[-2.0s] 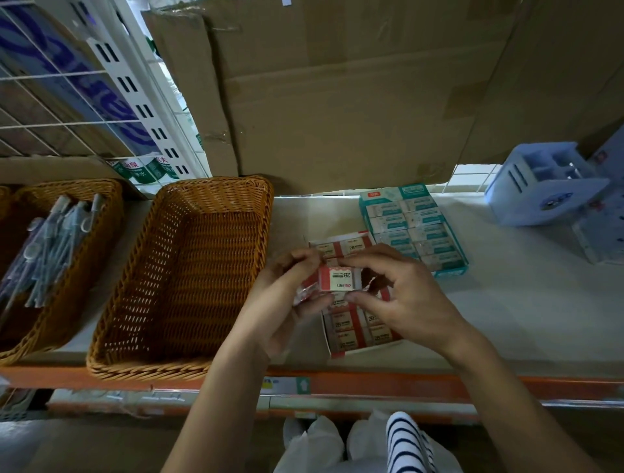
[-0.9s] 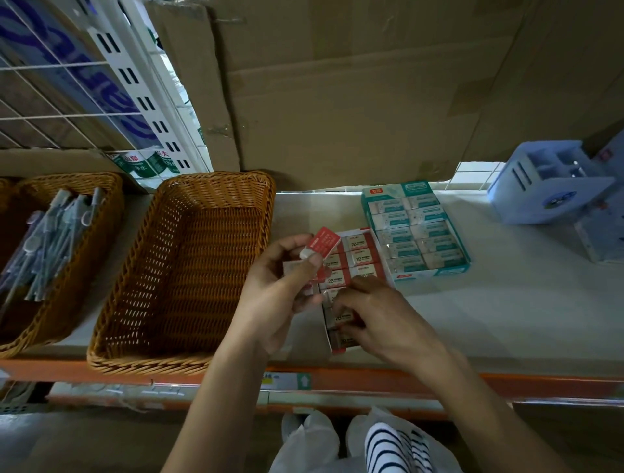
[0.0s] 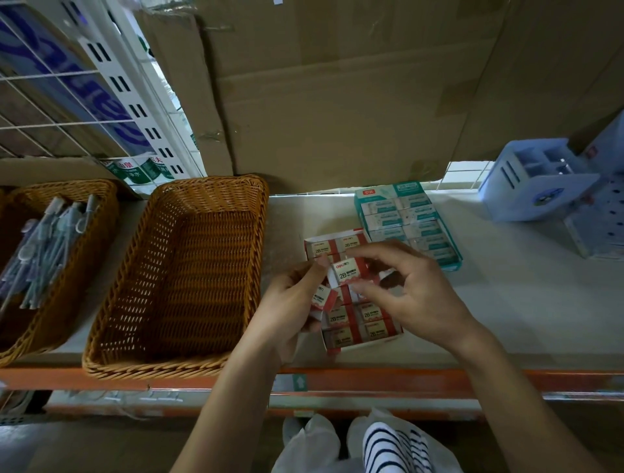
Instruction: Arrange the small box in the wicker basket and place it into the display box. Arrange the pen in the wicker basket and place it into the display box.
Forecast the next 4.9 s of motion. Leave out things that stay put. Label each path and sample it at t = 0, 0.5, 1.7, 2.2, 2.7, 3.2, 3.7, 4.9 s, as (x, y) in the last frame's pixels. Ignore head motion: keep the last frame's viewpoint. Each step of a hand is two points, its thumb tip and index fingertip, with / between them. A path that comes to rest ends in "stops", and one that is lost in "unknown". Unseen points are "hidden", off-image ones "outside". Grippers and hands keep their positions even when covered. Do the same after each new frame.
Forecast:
small red and white eraser box: (347, 271) (363, 291) (364, 290) (364, 290) (364, 290) (364, 290) (364, 290) hidden
small red and white eraser box: (324, 297) (322, 267) (338, 284) (339, 320) (343, 334) hidden hidden hidden
red eraser display box: (352, 293) (352, 293) (352, 293) (352, 293) (350, 287) (338, 249) (332, 224) (343, 216)
teal eraser display box: (408, 226) (408, 226) (408, 226) (408, 226) (408, 226) (408, 226) (403, 226) (367, 236)
empty wicker basket: (183, 275) (183, 275) (183, 275) (183, 275) (183, 275) (183, 275) (183, 275) (196, 278)
left hand: (328, 255)/(344, 268) (332, 276)/(328, 257) (329, 284)/(351, 263) (341, 327)/(344, 301) (338, 325)/(341, 319) (346, 319)/(347, 280) (317, 264)/(331, 249) (141, 294)/(102, 255)
right hand: (351, 282)/(345, 250) (378, 314)/(361, 297) (371, 332)/(362, 324) (370, 329)/(361, 317) (372, 339)/(364, 315) (361, 302)/(358, 295) (385, 272)/(390, 241) (238, 287)/(248, 251)

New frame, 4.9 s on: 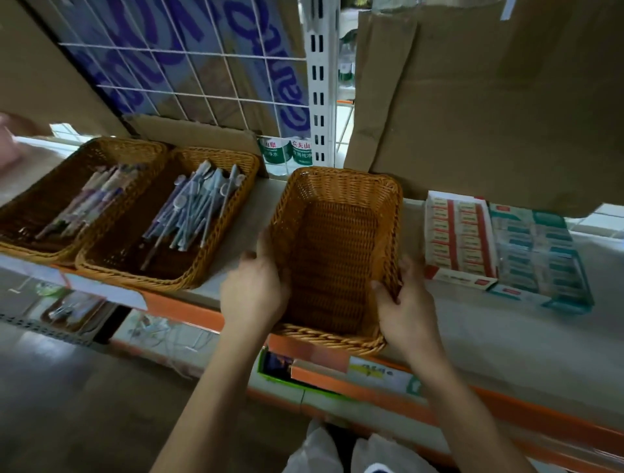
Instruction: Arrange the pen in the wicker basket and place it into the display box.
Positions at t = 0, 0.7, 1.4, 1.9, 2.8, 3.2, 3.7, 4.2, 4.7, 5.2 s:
empty wicker basket: (333, 258) (231, 238) outside outside (60, 191) (53, 181) stops
wicker basket with pastel pens: (78, 198) (78, 198) (78, 198) (78, 198) (78, 198) (78, 198) (57, 201) (28, 193) outside (146, 339)
left hand: (284, 261)/(261, 218) (124, 307)/(76, 253) outside outside outside (35, 192)/(46, 176) (27, 192)/(44, 180) (6, 195)/(14, 163) outside (125, 284)/(153, 225)
right hand: (373, 276)/(386, 245) (280, 283)/(293, 231) outside outside (3, 186)/(28, 174) (87, 230)/(110, 214) (79, 220)/(98, 209) (41, 200)/(69, 197) outside/(18, 241) (192, 415)/(244, 393)

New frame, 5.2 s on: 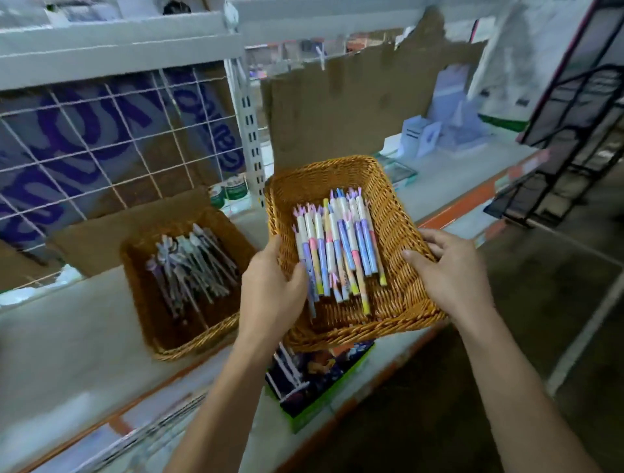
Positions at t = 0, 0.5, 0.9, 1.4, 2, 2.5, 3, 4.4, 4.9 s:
wicker basket with pastel pens: (349, 252) (351, 216) (346, 209) (347, 203) stops
small blue pen holder box: (419, 138) (419, 138) (419, 138) (419, 138) (419, 138) (419, 138) (424, 131) (472, 128) (472, 128)
bunch of pastel pens: (336, 246) (336, 246) (336, 246) (307, 218) (315, 185) (387, 152) (399, 149) (408, 154) (414, 147)
left hand: (302, 251)/(275, 220) (343, 218)/(322, 206) (334, 204)/(310, 191) (350, 214)/(314, 204) (352, 178)/(338, 179) (415, 138)/(415, 135) (425, 133)/(425, 134) (443, 134)/(440, 137) (452, 125)/(446, 130)
right hand: (402, 249)/(406, 226) (385, 210)/(388, 199) (372, 203)/(370, 192) (366, 192)/(353, 182) (384, 175)/(373, 171) (415, 134)/(407, 138) (435, 128)/(429, 135) (450, 107)/(448, 99) (443, 111)/(440, 118)

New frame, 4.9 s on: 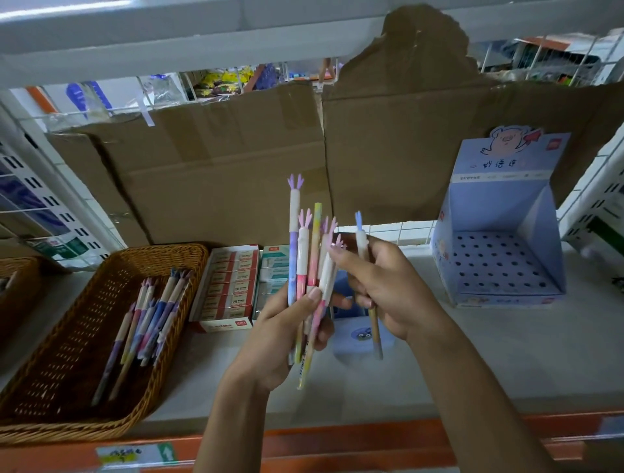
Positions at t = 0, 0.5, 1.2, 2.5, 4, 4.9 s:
bunch of pastel pens: (310, 278) (328, 275) (326, 282) (296, 285) (303, 280) (308, 275)
left hand: (325, 291)/(333, 286) (333, 307)/(338, 302) (338, 313)/(339, 306) (318, 290)/(324, 276) (321, 294)/(328, 284) (324, 267)/(334, 272)
right hand: (329, 250)/(329, 258) (334, 206)/(342, 169) (347, 244)/(339, 245) (359, 250)/(360, 229) (337, 226)/(337, 242) (327, 242)/(327, 261)

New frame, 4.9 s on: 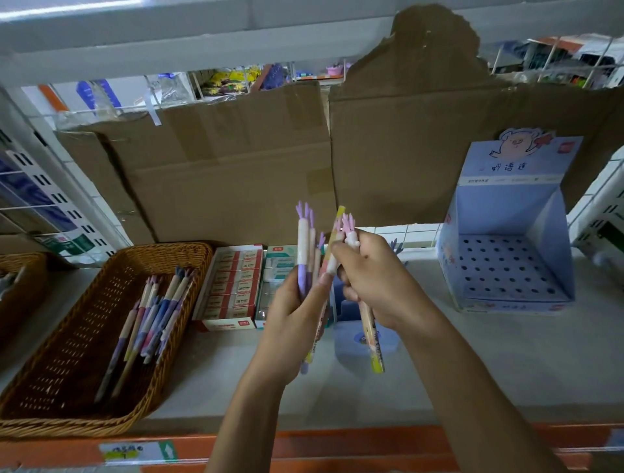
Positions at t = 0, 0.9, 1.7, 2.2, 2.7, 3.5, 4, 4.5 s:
bunch of pastel pens: (312, 278) (285, 273) (297, 275) (299, 273) (294, 280) (350, 236) (336, 269) (354, 288)
left hand: (328, 269)/(338, 275) (295, 266)/(307, 260) (314, 264)/(326, 256) (314, 268)/(331, 263) (304, 266)/(317, 271) (367, 243)/(372, 251) (360, 276)/(374, 284) (330, 261)/(330, 257)
right hand: (331, 244)/(331, 263) (349, 191)/(348, 200) (359, 259)/(319, 237) (345, 251)/(346, 245) (354, 236)/(360, 229) (359, 207)/(339, 194) (334, 256)/(331, 244) (363, 247)/(361, 246)

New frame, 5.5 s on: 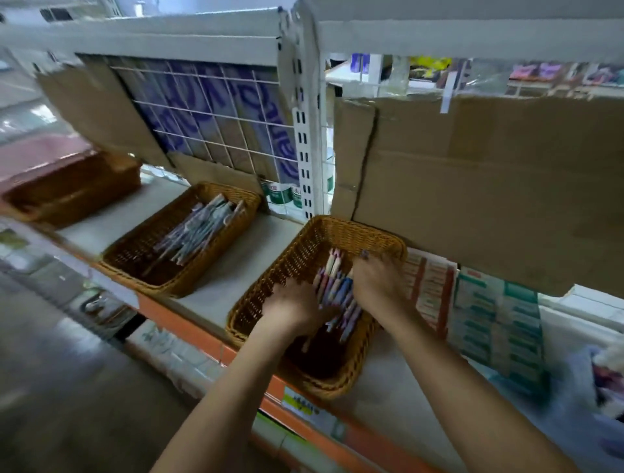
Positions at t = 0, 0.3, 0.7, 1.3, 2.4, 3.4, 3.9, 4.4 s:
bunch of blue, pink and purple pens: (333, 291) (333, 287) (322, 275) (385, 259) (543, 303) outside outside outside
left hand: (341, 307)/(304, 289) (344, 305)/(315, 283) (318, 286)/(310, 273) (402, 270)/(409, 267) (587, 316)/(582, 321) outside outside outside
right hand: (364, 272)/(357, 269) (356, 266)/(348, 253) (356, 267)/(352, 244) (454, 230)/(446, 235) outside outside outside outside

